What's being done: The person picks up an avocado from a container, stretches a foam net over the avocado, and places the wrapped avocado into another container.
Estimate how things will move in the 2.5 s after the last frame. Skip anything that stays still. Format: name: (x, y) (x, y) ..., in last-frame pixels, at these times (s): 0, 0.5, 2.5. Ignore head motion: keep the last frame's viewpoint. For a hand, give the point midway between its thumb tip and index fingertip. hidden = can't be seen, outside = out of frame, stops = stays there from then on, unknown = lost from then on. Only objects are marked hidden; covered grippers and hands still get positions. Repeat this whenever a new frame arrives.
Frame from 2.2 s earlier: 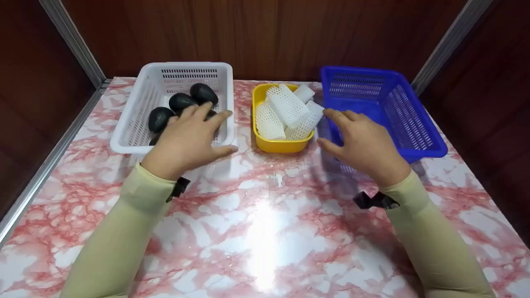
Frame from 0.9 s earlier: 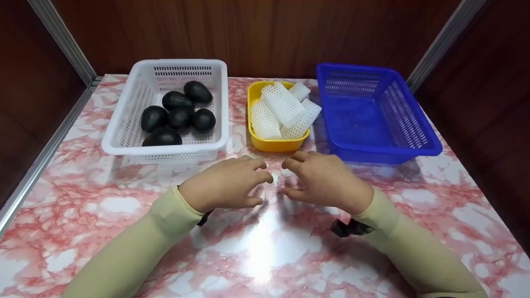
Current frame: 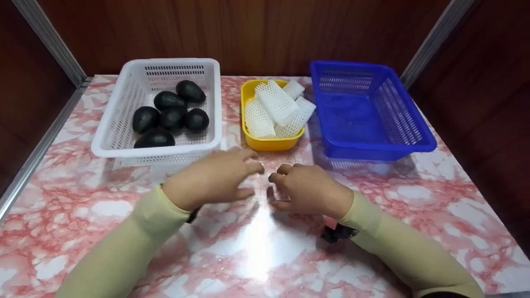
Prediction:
left hand: (263, 182) (248, 117) (202, 96)

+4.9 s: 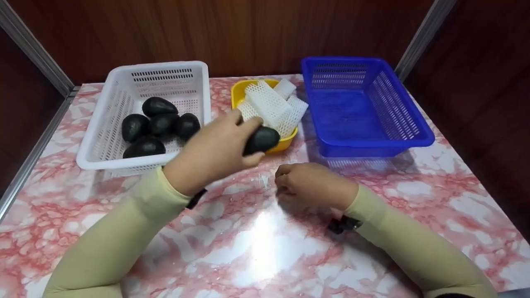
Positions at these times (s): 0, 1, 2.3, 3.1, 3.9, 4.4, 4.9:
dark green avocado: (260, 140) (284, 189) (283, 190) (278, 190) stops
left hand: (265, 137) (286, 189) (286, 187) (286, 151) (276, 103) (270, 101) (267, 90)
right hand: (282, 193) (295, 175) stops

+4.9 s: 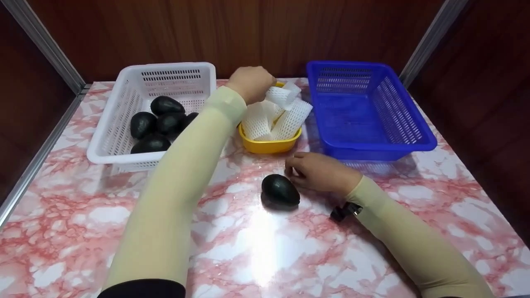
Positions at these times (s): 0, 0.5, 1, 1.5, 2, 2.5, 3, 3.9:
white foam net sleeve: (277, 96) (278, 88) (274, 117) (258, 148) (240, 177) (241, 191) (230, 192) (228, 199)
left hand: (273, 92) (273, 86) (264, 117) (247, 149) (229, 174) (234, 196) (238, 177) (235, 179)

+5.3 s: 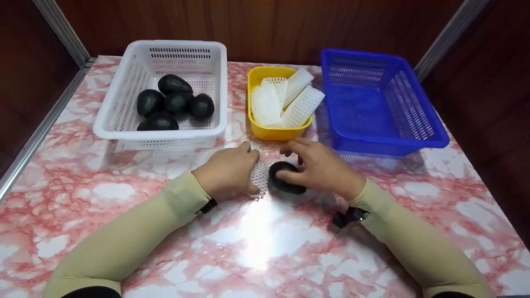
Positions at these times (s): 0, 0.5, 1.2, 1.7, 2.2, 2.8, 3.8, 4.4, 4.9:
dark green avocado: (287, 177) (286, 174) (273, 165) (271, 168) (272, 168) (271, 166) (268, 167) stops
white foam net sleeve: (258, 178) (258, 177) (258, 182) (256, 175) (255, 168) (258, 166) (261, 166) stops
left hand: (261, 175) (261, 175) (260, 175) (267, 168) (259, 169) (262, 170) (266, 171) (274, 170) (273, 170)
right hand: (283, 162) (281, 173) (279, 162) (276, 166) (277, 165) (277, 164) (281, 161) stops

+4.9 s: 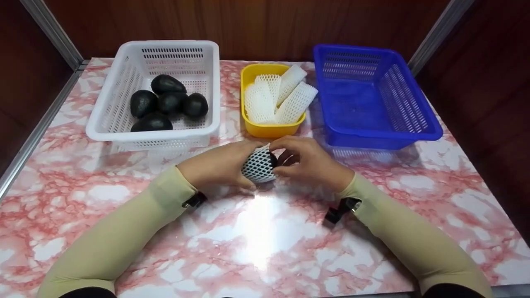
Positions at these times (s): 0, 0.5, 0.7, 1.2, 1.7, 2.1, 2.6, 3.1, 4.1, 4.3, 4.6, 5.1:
dark green avocado: (260, 165) (259, 165) (259, 165) (260, 165) (259, 165) (261, 164) (265, 164) (265, 167) (283, 144) (293, 132) (300, 126) (300, 126)
white foam net sleeve: (258, 165) (257, 164) (258, 164) (262, 163) (259, 164) (262, 163) (266, 164) (265, 167) (281, 142) (293, 129) (300, 123) (300, 124)
left hand: (267, 167) (253, 172) (255, 171) (271, 167) (250, 171) (256, 170) (265, 167) (269, 167) (258, 170) stops
right hand: (276, 159) (278, 158) (278, 158) (279, 157) (282, 157) (283, 156) (289, 140) (267, 167) (282, 141) (291, 125) (301, 117) (300, 119)

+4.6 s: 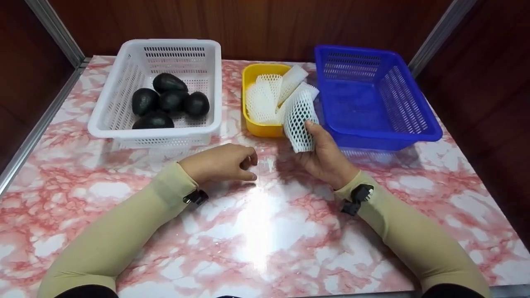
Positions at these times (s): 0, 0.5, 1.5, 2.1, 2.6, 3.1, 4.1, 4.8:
dark green avocado: (301, 125) (301, 126) (271, 156) (272, 155) (312, 89) (347, 34) (337, 72) (338, 74)
white foam net sleeve: (301, 123) (301, 123) (267, 156) (268, 155) (308, 88) (344, 34) (334, 72) (335, 75)
right hand: (302, 117) (301, 118) (268, 155) (272, 151) (316, 90) (355, 37) (341, 67) (339, 72)

